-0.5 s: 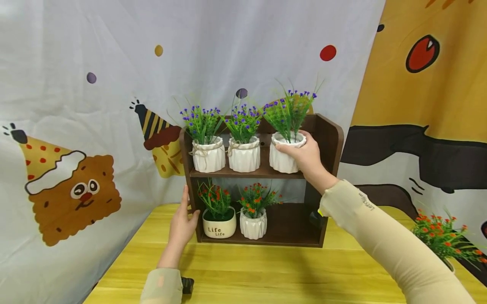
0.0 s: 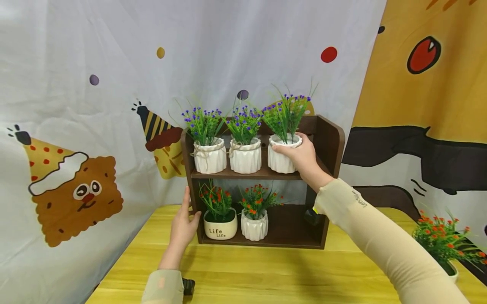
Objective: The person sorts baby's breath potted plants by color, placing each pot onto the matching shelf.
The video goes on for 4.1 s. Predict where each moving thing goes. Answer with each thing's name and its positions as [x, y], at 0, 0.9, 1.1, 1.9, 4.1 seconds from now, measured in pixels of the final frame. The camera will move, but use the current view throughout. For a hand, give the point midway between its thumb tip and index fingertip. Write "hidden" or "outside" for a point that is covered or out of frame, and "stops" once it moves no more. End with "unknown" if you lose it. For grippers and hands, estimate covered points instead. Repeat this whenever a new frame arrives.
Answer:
orange flowers in cream oval Life pot: [441, 256] [441, 256] [441, 256] [441, 256] [428, 258]
right hand: [287, 138] [285, 139] [286, 139] [351, 168] [447, 264]

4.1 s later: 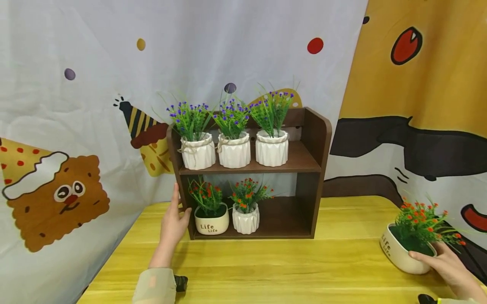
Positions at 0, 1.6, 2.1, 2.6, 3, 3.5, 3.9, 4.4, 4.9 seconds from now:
orange flowers in cream oval Life pot: [410, 242] hidden hidden [387, 220] [373, 215] [365, 214] [356, 219] [334, 226] [313, 231]

